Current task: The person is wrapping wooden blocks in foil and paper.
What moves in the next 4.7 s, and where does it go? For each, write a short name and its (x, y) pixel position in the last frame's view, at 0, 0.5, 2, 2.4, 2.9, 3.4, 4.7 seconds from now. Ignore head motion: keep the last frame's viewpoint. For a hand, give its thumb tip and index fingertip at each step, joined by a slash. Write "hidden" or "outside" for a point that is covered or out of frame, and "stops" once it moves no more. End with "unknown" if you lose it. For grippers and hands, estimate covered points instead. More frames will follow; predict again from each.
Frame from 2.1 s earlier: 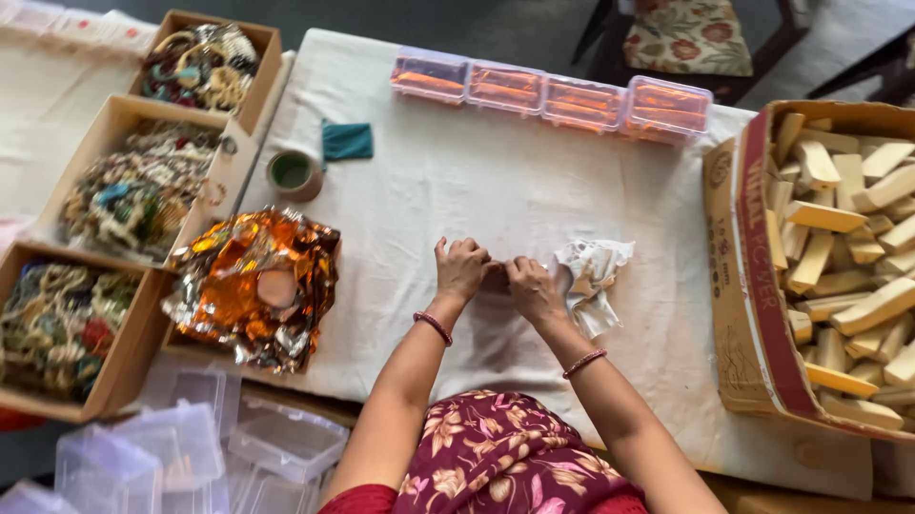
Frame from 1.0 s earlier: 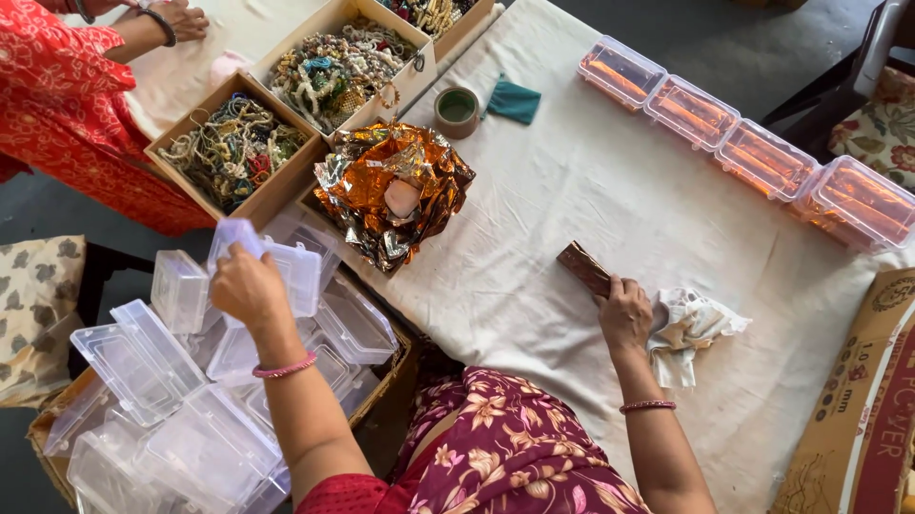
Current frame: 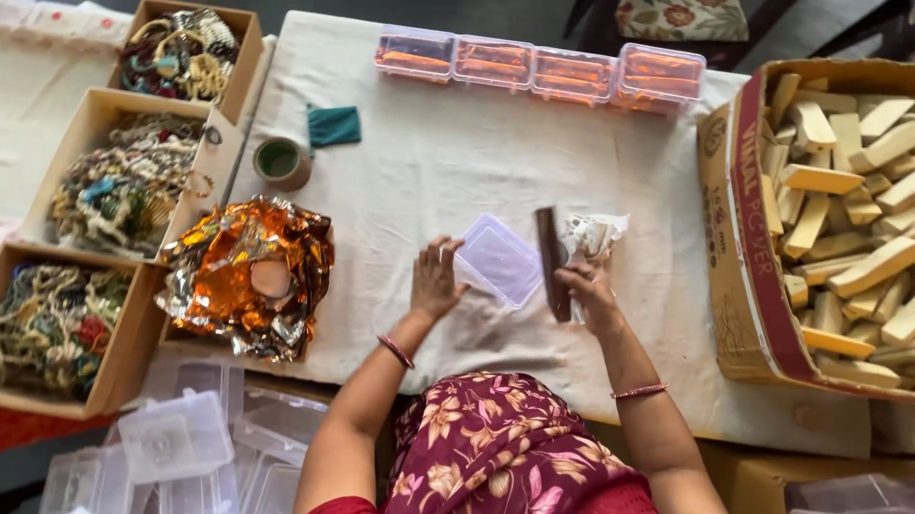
dark foil-wrapped block: (552, 263) (557, 258) (504, 263) (513, 263) (516, 265) (518, 259) (526, 157)
clear plastic lidded box: (499, 260) (513, 266) (516, 263) (516, 263) (520, 265) (518, 263) (526, 161)
left hand: (470, 282)/(455, 236) (499, 288)/(480, 227) (487, 247)/(475, 243) (499, 267)/(504, 252) (489, 263)/(499, 251) (490, 263)/(492, 253) (481, 289)/(478, 282)
right hand: (563, 275)/(559, 269) (568, 265)/(561, 263) (522, 278)/(528, 251) (526, 278)/(530, 249) (547, 272)/(550, 256) (525, 285)/(549, 262) (676, 175)/(686, 175)

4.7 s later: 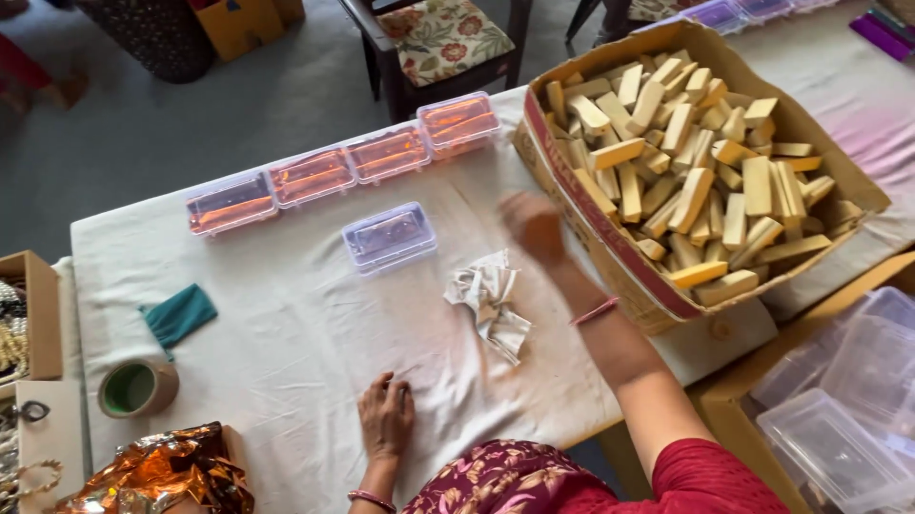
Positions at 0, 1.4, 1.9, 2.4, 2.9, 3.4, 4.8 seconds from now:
crumpled white wiping cloth: (489, 301) (489, 301) (483, 349) (368, 393) (407, 430) (378, 388) (369, 413)
left hand: (408, 392)/(402, 387) (429, 380)/(391, 355) (406, 380)/(378, 347) (383, 367)/(396, 355) (387, 363)/(398, 352) (375, 365)/(401, 360) (382, 366)/(400, 365)
right hand: (513, 204)/(521, 199) (414, 339)/(421, 296) (509, 360)/(488, 350) (390, 409)/(373, 386) (407, 425)/(400, 418) (388, 396)/(371, 389) (392, 411)/(374, 402)

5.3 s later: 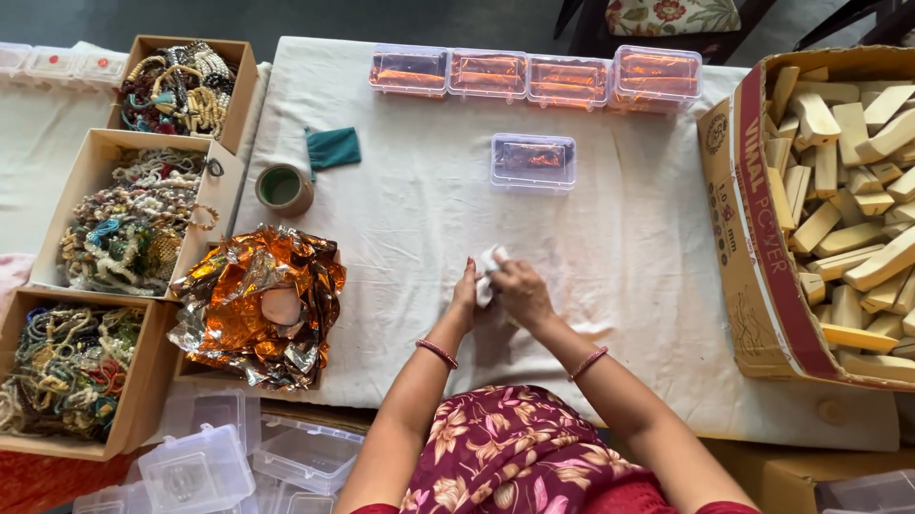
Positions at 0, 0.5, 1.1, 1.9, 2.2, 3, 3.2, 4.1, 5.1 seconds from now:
crumpled white wiping cloth: (489, 271) (490, 279) (493, 272) (487, 280) (494, 273) (525, 290) (524, 285) (519, 295) (533, 276)
pale wooden block: (502, 270) (504, 267) (502, 268) (500, 269) (504, 268) (495, 288) (490, 288) stops
pale wooden block: (535, 289) (535, 289) (535, 289) (535, 289) (535, 289) (535, 289) (533, 289) (521, 291) (514, 301)
left hand: (469, 258)/(497, 274) (469, 253)/(499, 274) (461, 252)/(498, 271) (460, 250)/(494, 270) (471, 250)/(494, 270) (517, 274)/(531, 282) (500, 266)/(527, 275) (492, 272)/(519, 282) (507, 286)/(521, 293)
right hand: (498, 279)/(492, 273) (489, 281)/(488, 277) (492, 281)/(492, 263) (484, 299)/(475, 281) (480, 292)/(477, 276) (531, 304)/(521, 282) (531, 292)/(516, 279) (535, 309)/(514, 297) (537, 286)/(526, 269)

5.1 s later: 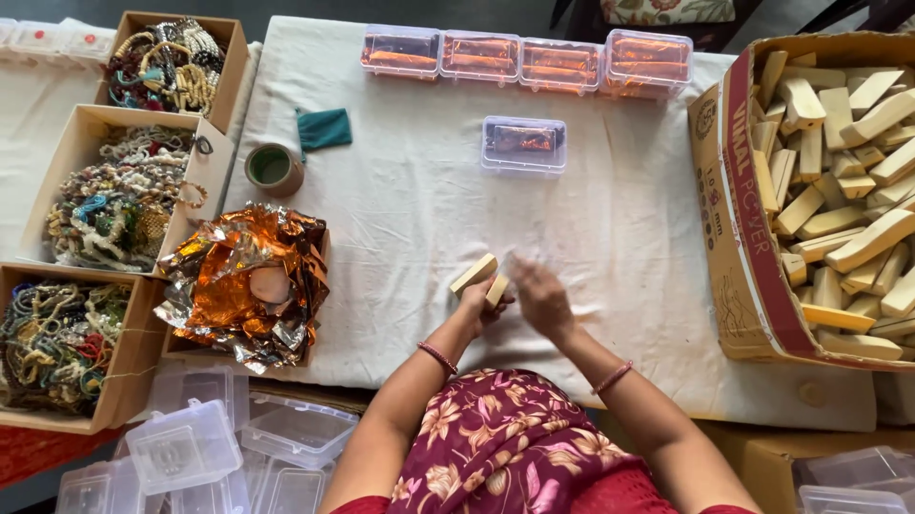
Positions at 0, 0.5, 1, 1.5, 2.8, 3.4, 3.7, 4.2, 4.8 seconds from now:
crumpled white wiping cloth: (516, 267) (509, 268) (529, 256) (491, 290) (532, 263) (514, 255) (515, 252) (496, 271) (485, 276)
pale wooden block: (496, 290) (492, 288) (498, 280) (504, 277) (499, 287) (496, 284) (502, 287) (497, 254) (504, 256)
left hand: (492, 278)/(506, 285) (487, 276)/(500, 287) (500, 277)/(506, 278) (487, 274)/(500, 279) (497, 275)/(505, 278) (492, 264)/(506, 255) (498, 265)/(508, 255) (495, 255)/(493, 235) (460, 231)/(504, 229)
right hand: (521, 278)/(510, 260) (518, 279)/(505, 267) (531, 269)/(526, 257) (503, 293)/(487, 286) (535, 276)/(529, 260) (521, 270)/(510, 260) (527, 264)/(513, 256) (506, 288)/(494, 280) (492, 297)/(481, 290)

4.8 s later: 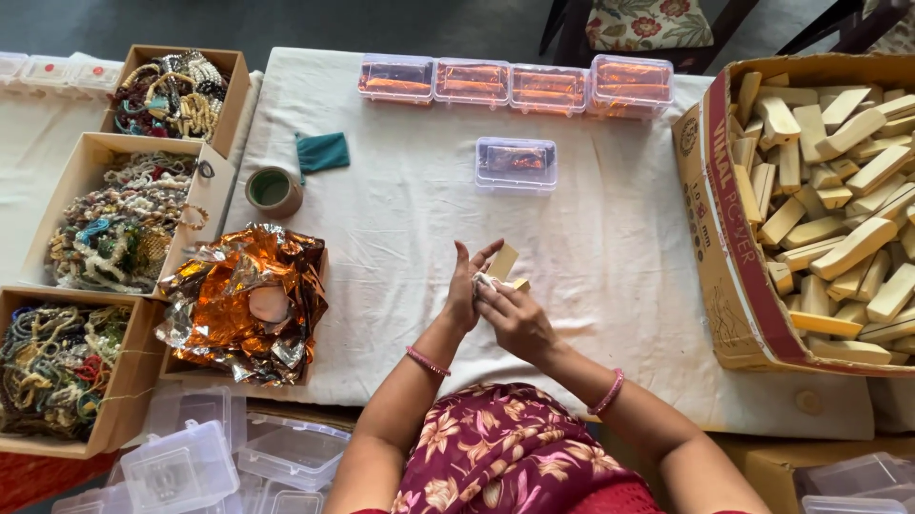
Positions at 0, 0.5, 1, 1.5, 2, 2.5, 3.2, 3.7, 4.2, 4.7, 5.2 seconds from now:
crumpled white wiping cloth: (483, 286) (494, 274) (508, 261) (504, 281) (518, 252) (508, 264) (508, 257) (502, 260) (507, 275) (507, 274) (480, 292)
pale wooden block: (500, 264) (507, 267) (495, 285) (510, 265) (502, 278) (496, 290) (493, 283) (494, 289) (503, 265) (482, 273) (498, 279)
left hand: (458, 242)/(501, 241) (489, 265)/(504, 259) (486, 250)/(513, 266) (497, 261)/(513, 253) (502, 260)/(508, 257) (497, 258)/(515, 268) (479, 252)/(503, 246) (466, 243)/(507, 247) (485, 256)/(506, 254) (476, 261)/(481, 246) (481, 278)/(491, 273)
right hand: (490, 306)/(479, 299) (507, 288)/(492, 276) (521, 281)/(507, 264) (517, 290)/(506, 282) (530, 270)/(522, 249) (510, 281)/(503, 262) (520, 273)/(508, 261) (515, 277)/(503, 263) (513, 286)/(502, 277) (516, 284)/(499, 270) (494, 302)/(474, 302)

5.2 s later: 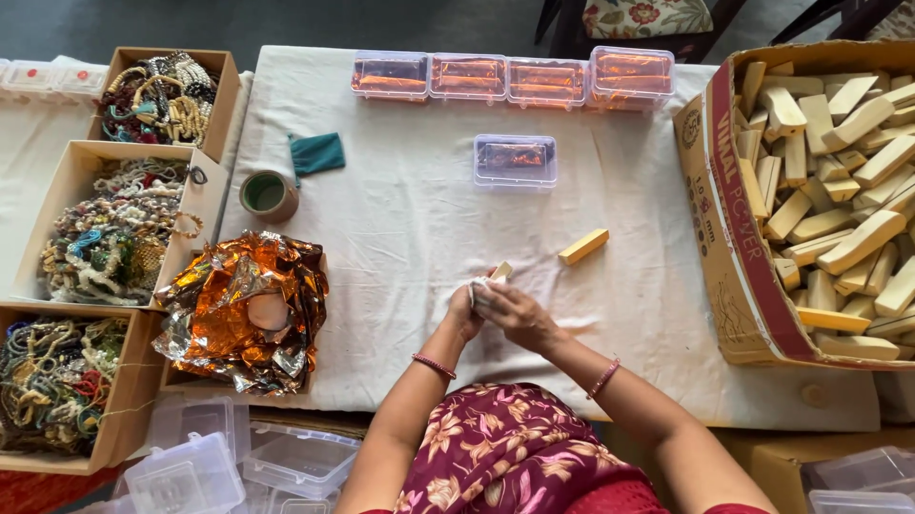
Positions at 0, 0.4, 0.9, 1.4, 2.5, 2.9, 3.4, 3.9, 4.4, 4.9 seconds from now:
crumpled white wiping cloth: (479, 293) (503, 275) (507, 273) (493, 299) (534, 270) (486, 299) (500, 275) (479, 298) (507, 268) (484, 291)
pale wooden block: (496, 277) (486, 296) (494, 299) (505, 286) (519, 297) (494, 284) (494, 301) (497, 286) (489, 295) (500, 284)
left hand: (480, 277)/(490, 271) (456, 265)/(494, 284) (489, 282)/(496, 289) (490, 284)/(503, 291) (503, 296)/(509, 290) (488, 273)/(491, 265) (480, 275)/(496, 273) (452, 266)/(495, 274) stops
right hand: (493, 302)/(473, 303) (512, 285)/(497, 269) (518, 287)/(499, 276) (501, 302)/(485, 295) (537, 272)/(529, 263) (493, 313)/(482, 301) (506, 295)/(496, 277) (485, 317)/(475, 312) (509, 283)/(502, 272) (495, 303)/(477, 296)

